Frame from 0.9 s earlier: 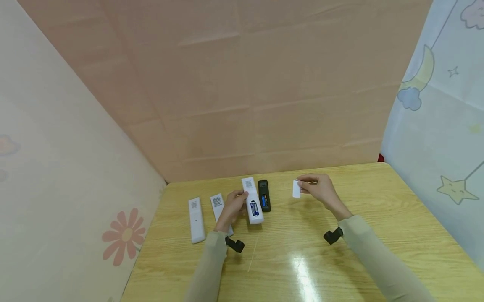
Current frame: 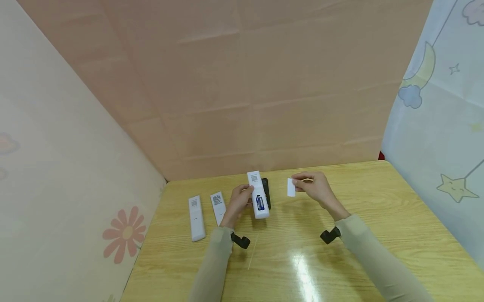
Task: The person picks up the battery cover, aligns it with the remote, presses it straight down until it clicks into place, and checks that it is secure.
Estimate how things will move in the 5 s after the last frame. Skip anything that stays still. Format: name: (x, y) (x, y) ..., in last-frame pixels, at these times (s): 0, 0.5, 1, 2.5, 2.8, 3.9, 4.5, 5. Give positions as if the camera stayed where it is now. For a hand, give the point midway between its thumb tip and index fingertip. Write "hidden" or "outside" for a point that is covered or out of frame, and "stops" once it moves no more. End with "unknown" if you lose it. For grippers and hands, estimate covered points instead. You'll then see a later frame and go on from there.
white remote control: (258, 195) (261, 196) (265, 198) stops
white battery cover: (291, 187) (286, 190) (282, 194) (269, 202) stops
left hand: (255, 186) (258, 188) (262, 189) (266, 188) stops
right hand: (298, 180) (292, 183) (287, 187) (274, 194) stops

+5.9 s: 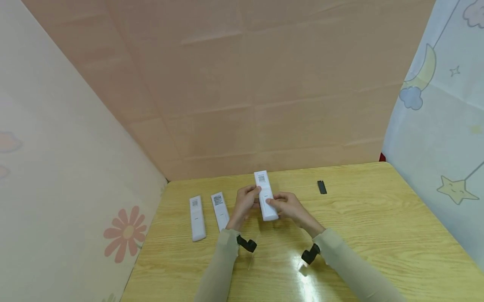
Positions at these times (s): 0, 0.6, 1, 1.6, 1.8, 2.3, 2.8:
white remote control: (266, 195) (265, 196) (265, 195) (264, 195) (263, 195) (257, 195) (256, 196)
left hand: (264, 187) (263, 187) (262, 187) (262, 187) (261, 187) (256, 187) (253, 187)

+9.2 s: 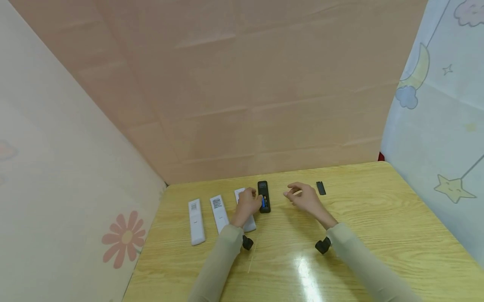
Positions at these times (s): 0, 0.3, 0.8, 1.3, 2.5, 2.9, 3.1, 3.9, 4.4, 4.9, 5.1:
black battery cover: (321, 188) (321, 188) hidden hidden (319, 187) (319, 187) (319, 188) (318, 189) (315, 188) (308, 186) (306, 186)
right hand: (290, 191) (294, 189) (301, 184) (306, 181) (324, 183) (324, 185) (324, 185) (324, 184) (321, 182) (315, 181) (313, 181)

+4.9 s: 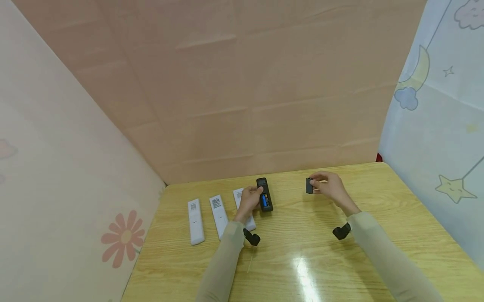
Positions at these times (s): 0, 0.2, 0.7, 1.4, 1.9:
black remote control: (265, 195) (266, 195) (267, 193) (270, 193) (275, 194)
black battery cover: (309, 185) (308, 185) (303, 186) (296, 187) (291, 192)
left hand: (264, 188) (265, 188) (266, 187) (270, 186) (275, 187)
right hand: (316, 181) (314, 181) (310, 181) (302, 182) (297, 185)

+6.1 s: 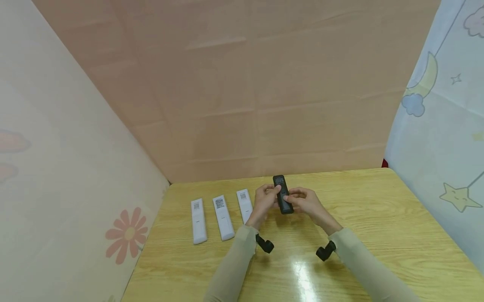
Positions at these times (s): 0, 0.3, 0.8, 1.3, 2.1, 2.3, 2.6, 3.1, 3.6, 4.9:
black remote control: (283, 195) (282, 195) (282, 196) (280, 197) (276, 200) (274, 200) (273, 200) (271, 201) (271, 204) (271, 207)
left hand: (284, 187) (283, 188) (282, 189) (281, 190) (275, 193) (274, 195) (273, 196) (271, 198) (271, 200) (272, 204)
right hand: (290, 196) (290, 197) (289, 198) (288, 199) (284, 201) (282, 203) (281, 204) (280, 208) (278, 211) (277, 215)

